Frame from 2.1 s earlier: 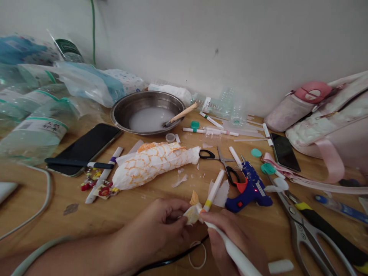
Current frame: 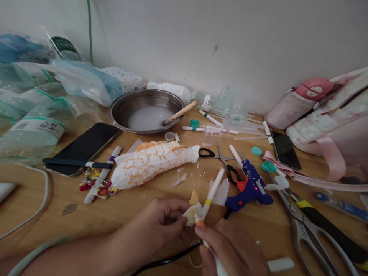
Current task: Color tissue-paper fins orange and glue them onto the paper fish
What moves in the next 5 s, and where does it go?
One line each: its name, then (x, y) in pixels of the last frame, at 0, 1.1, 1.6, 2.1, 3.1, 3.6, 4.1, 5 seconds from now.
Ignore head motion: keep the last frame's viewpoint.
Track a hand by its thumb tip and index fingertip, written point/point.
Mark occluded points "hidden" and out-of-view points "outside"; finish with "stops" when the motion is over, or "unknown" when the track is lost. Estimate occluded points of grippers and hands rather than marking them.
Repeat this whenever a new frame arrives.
white marker with orange band: (217, 259) (226, 257) (224, 257) (213, 256) (219, 259) (234, 243) (248, 229) (227, 236)
pale yellow-orange tissue fin: (192, 213) (191, 212) (191, 212) (191, 214) (192, 218) (192, 221) (191, 217) (190, 209)
left hand: (202, 221)/(202, 228) (200, 218)/(201, 224) (201, 220)/(199, 225) (201, 219)/(202, 228) (202, 227)/(201, 239) (196, 229)/(200, 237) unknown

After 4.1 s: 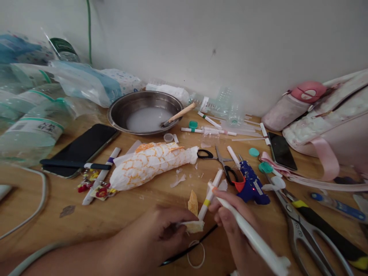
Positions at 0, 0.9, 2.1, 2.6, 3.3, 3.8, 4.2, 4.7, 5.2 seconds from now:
white marker with orange band: (246, 228) (225, 235) (237, 254) (239, 252) (233, 254) (231, 256) (226, 253) (223, 253) (221, 258)
pale yellow-orange tissue fin: (191, 217) (189, 209) (186, 216) (185, 219) (184, 232) (184, 233) (184, 236) stops
right hand: (219, 212)/(211, 202) (206, 220)/(207, 210) (210, 247)/(200, 230) (211, 245)/(201, 232) (205, 241)/(195, 233) (202, 242)/(195, 234) (204, 242)/(194, 230) (200, 249)/(194, 234) (201, 251)/(193, 235)

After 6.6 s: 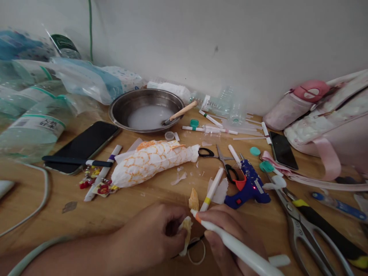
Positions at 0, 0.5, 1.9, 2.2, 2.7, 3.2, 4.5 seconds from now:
white marker with orange band: (233, 243) (238, 242) (234, 254) (234, 254) (215, 234) (230, 228) (213, 252)
pale yellow-orange tissue fin: (186, 234) (186, 233) (185, 231) (185, 232) (190, 232) (197, 218) (193, 211)
left hand: (183, 232)/(180, 241) (184, 230)/(181, 240) (192, 224)/(184, 238) (191, 226)/(183, 239) (191, 233)/(189, 241) (202, 227)/(197, 232) (195, 219)/(184, 229)
right hand: (207, 234)/(198, 219) (206, 232)/(199, 221) (208, 239)/(198, 238) (206, 240)/(198, 236) (200, 223)/(198, 214) (208, 210)/(218, 211) (206, 265)/(196, 233)

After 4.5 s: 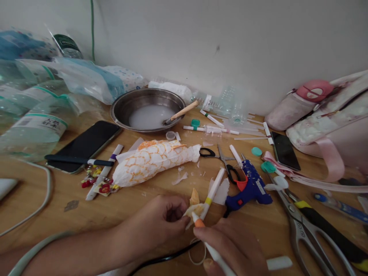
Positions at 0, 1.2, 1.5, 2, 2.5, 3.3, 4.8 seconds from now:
white marker with orange band: (214, 252) (210, 255) (209, 257) (211, 254) (210, 252) (209, 251) (205, 251)
left hand: (195, 219)/(184, 229) (195, 214)/(192, 224) (195, 212)/(191, 223) (195, 212)/(191, 222) (195, 211)/(190, 221) (196, 212)/(196, 222) (197, 210)/(197, 221)
right hand: (206, 265)/(196, 233) (201, 267)/(193, 238) (201, 266)/(193, 240) (201, 263)/(194, 239) (203, 263)/(193, 239) (201, 265)/(193, 236) (199, 263)/(191, 233)

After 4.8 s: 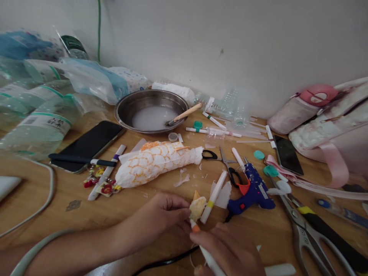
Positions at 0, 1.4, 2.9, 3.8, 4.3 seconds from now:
white marker with orange band: (208, 256) (214, 250) (246, 230) (235, 237) (224, 242)
right hand: (203, 269)/(194, 237) (203, 270)/(196, 231) (223, 208)/(219, 204) (208, 220)/(215, 216) (205, 231)/(206, 234)

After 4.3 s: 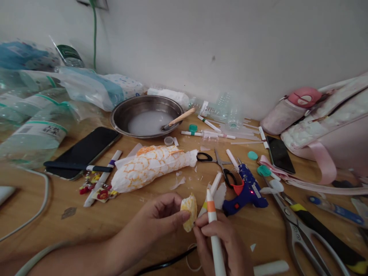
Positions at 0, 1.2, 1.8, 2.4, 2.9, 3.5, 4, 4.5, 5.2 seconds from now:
white marker with orange band: (216, 239) (229, 230) (236, 224) (221, 225) (224, 203) stops
pale yellow-orange tissue fin: (189, 212) (194, 227) (197, 214) (192, 204) (201, 217) (210, 202) (203, 212) (213, 211) (213, 206)
white paper fish with orange scales: (152, 166) (152, 166) (152, 166) (152, 166) (152, 166) (164, 186) (171, 189) (185, 188) (187, 187)
left hand: (194, 212)/(183, 218) (194, 224)/(184, 236) (194, 221)/(188, 230) (190, 213)/(182, 222) (199, 236)/(197, 227) (155, 181)/(153, 156) (167, 205)/(167, 160) (181, 215)/(191, 179) (180, 240)/(176, 184)
right hand: (200, 232)/(200, 233) (204, 216)/(208, 213) (218, 204)/(218, 201) (221, 213)/(210, 199) (198, 229)/(203, 231) (212, 210)/(206, 202) (208, 222)/(198, 202) (213, 224)/(206, 205) (211, 212)/(208, 205)

